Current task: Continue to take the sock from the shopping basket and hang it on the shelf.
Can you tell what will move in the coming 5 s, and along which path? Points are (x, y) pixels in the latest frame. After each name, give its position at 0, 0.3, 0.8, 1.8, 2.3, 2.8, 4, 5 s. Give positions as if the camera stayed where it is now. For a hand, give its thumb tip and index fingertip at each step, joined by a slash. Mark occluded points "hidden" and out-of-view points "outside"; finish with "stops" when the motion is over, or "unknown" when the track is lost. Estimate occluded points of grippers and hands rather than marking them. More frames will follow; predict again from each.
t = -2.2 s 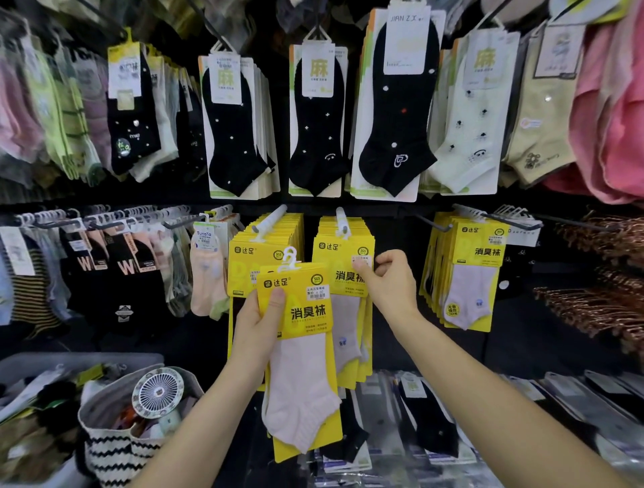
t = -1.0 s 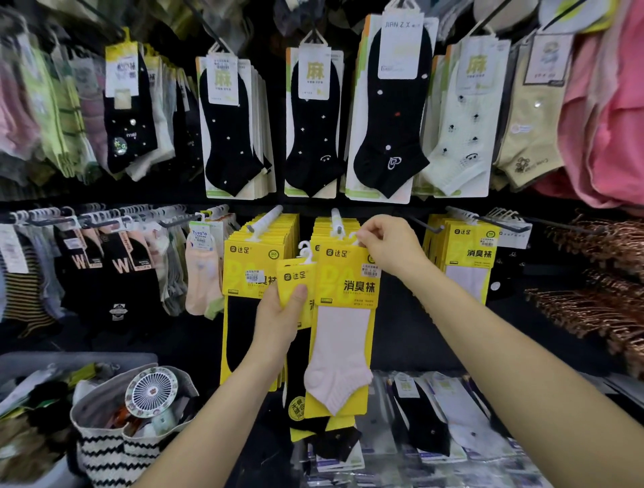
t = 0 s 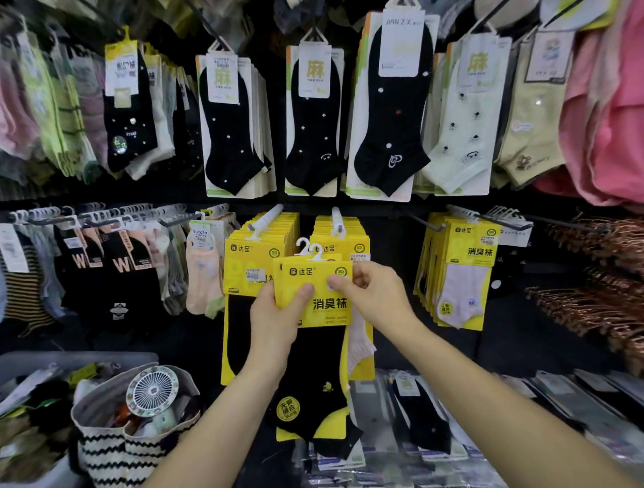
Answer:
black socks with yellow motif on yellow card: (314, 350) (350, 325) (343, 318) hidden hidden hidden hidden hidden
white butterfly socks on yellow card: hidden (290, 333) (272, 336) (340, 325) (340, 315) (339, 313) (332, 358) (332, 358)
left hand: (303, 281)/(302, 275) (266, 274)/(274, 269) (249, 274)/(260, 268) (319, 289)/(313, 277) (329, 282)/(322, 267) (316, 296)/(319, 285) outside outside
right hand: (330, 274)/(345, 287) (368, 251)/(369, 263) (352, 252)/(358, 263) (359, 256)/(357, 267) (353, 287)/(365, 266) (335, 317)/(348, 286) outside outside

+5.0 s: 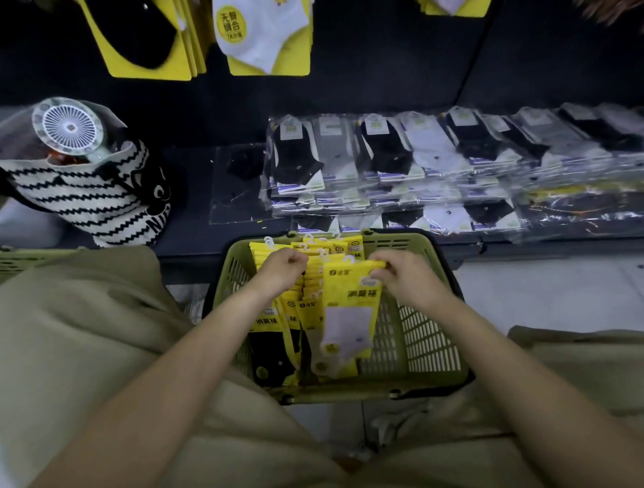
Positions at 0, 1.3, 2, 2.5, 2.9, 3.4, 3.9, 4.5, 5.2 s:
lilac socks with blue motif on yellow card: (349, 310) (327, 347) (330, 354) (332, 307) (351, 205) (314, 27) outside outside outside
left hand: (303, 259)/(308, 260) (324, 324)/(309, 299) (327, 344)/(312, 312) (329, 265)/(320, 256) (366, 141)/(344, 113) outside outside outside outside
right hand: (367, 272)/(364, 265) (336, 326)/(347, 296) (338, 341)/(348, 309) (352, 278)/(370, 261) (372, 136)/(393, 126) outside outside outside outside

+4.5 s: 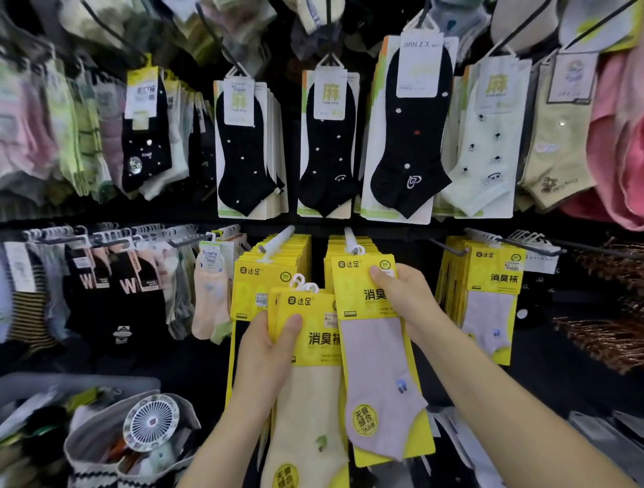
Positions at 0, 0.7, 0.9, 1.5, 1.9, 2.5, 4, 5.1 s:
lilac socks with blue motif on yellow card: (380, 359) (355, 273) (355, 273) (355, 273) (355, 273) hidden hidden hidden
cream socks with green motif on yellow card: (307, 392) (308, 391) (341, 403) (368, 391) (373, 340) (372, 362) hidden hidden
black socks with yellow motif on yellow card: hidden hidden hidden (309, 396) (287, 373) (317, 382) (369, 347) hidden
plain black socks on yellow card: hidden hidden hidden hidden hidden hidden (311, 382) (364, 345)
left hand: (294, 312)/(295, 312) (289, 304)/(292, 294) (320, 311)/(319, 304) (301, 309)/(302, 300) (262, 291)/(268, 277) (299, 301)/(299, 294) (289, 307)/(296, 298) (256, 298)/(266, 294)
right hand: (369, 266)/(364, 273) (347, 292)/(370, 289) (338, 318)/(360, 314) (380, 300)/(379, 302) (375, 268)/(375, 277) (345, 289)/(354, 296) (372, 279)/(396, 278) (375, 275)/(390, 274)

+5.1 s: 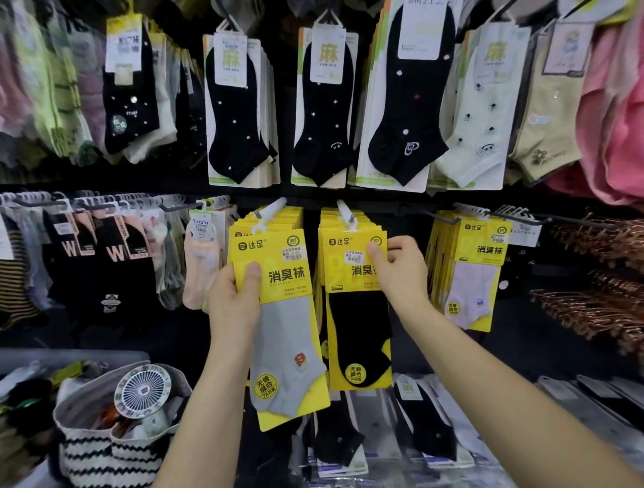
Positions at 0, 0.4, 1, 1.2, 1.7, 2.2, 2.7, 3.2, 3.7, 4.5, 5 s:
plain black socks on yellow card: (357, 310) (347, 310) (341, 295) (341, 295) (341, 295) (341, 295) (350, 315) (344, 313) (345, 310) (341, 316) (338, 310)
grey socks with red motif on yellow card: (282, 330) (295, 335) (397, 341) (427, 333) (434, 321) (419, 320) (427, 299) stops
left hand: (253, 261)/(263, 258) (270, 266)/(279, 263) (398, 291)/(404, 285) (431, 283)/(427, 275) (458, 216)/(467, 220) (441, 215)/(448, 224) (387, 243)/(383, 215) (347, 277)/(335, 252) (327, 221)/(342, 222) (301, 277)/(328, 280) (305, 329)/(322, 320)
right hand: (370, 242)/(385, 242) (357, 262)/(363, 251) (434, 286)/(433, 299) (469, 284)/(467, 290) (487, 271)/(484, 278) (469, 271)/(465, 270) (478, 281)/(481, 271) (357, 281)/(370, 257) (353, 256)/(370, 223) (385, 274)/(365, 275) (401, 339)/(384, 326)

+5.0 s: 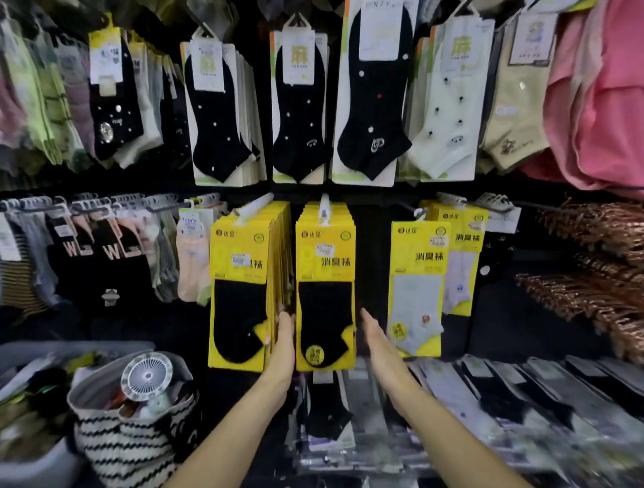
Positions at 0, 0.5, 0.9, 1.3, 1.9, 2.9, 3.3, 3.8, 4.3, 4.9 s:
plain black socks on yellow card: hidden outside outside outside outside outside outside (450, 432) (471, 309) (432, 281)
cream socks with green motif on yellow card: hidden hidden hidden hidden hidden hidden hidden hidden (390, 316) (366, 312)
left hand: (283, 318)/(302, 309) outside outside outside outside outside (407, 473)/(383, 442) (409, 363)/(398, 349) (368, 258)/(361, 252) (348, 247)/(342, 243)
right hand: (373, 325)/(362, 313) outside outside outside outside outside (408, 453)/(426, 429) (434, 357)/(440, 363) (464, 246)/(460, 251) (428, 231)/(429, 244)

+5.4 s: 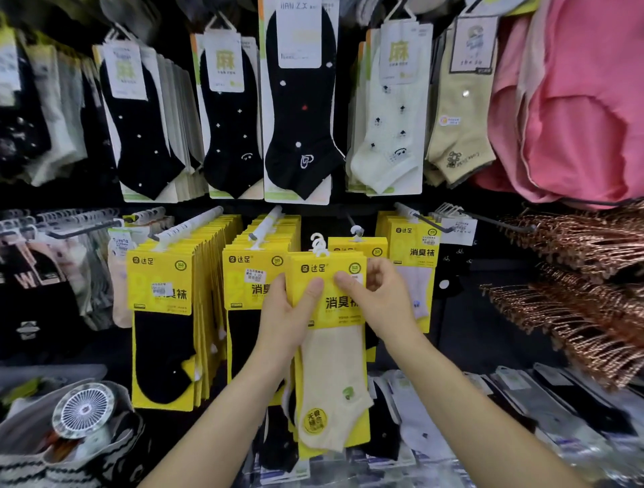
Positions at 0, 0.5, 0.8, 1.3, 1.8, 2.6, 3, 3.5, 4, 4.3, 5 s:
cream socks with green motif on yellow card: (331, 350) (387, 327) (373, 316) (364, 304) (361, 244) hidden hidden hidden hidden hidden hidden
grey socks with red motif on yellow card: hidden (308, 346) (293, 352) (316, 344) (360, 345) (368, 317) (370, 338) hidden hidden hidden hidden
plain black socks on yellow card: hidden hidden hidden hidden (310, 351) (306, 350) (330, 345) (357, 328) (342, 329) (353, 330) (349, 334)
pale pink socks on yellow card: hidden hidden hidden hidden hidden hidden hidden (306, 339) (292, 338) (309, 347) (287, 304)
left hand: (318, 277)/(312, 268) (286, 274)/(288, 266) (273, 280)/(275, 270) (298, 272)/(299, 267) (306, 272)/(312, 267) (285, 277)/(292, 267) (315, 275)/(319, 270) (281, 279)/(291, 274) (276, 286)/(284, 281) (305, 284)/(315, 285) (258, 261)/(267, 263)
right hand: (336, 273)/(352, 271) (398, 247)/(397, 253) (375, 241)/(379, 248) (373, 251)/(383, 256) (369, 262)/(374, 264) (367, 252)/(374, 255) (341, 263)/(362, 264) (393, 248)/(400, 250) (375, 250)/(382, 254) (374, 247)/(380, 249) (358, 330)/(353, 321)

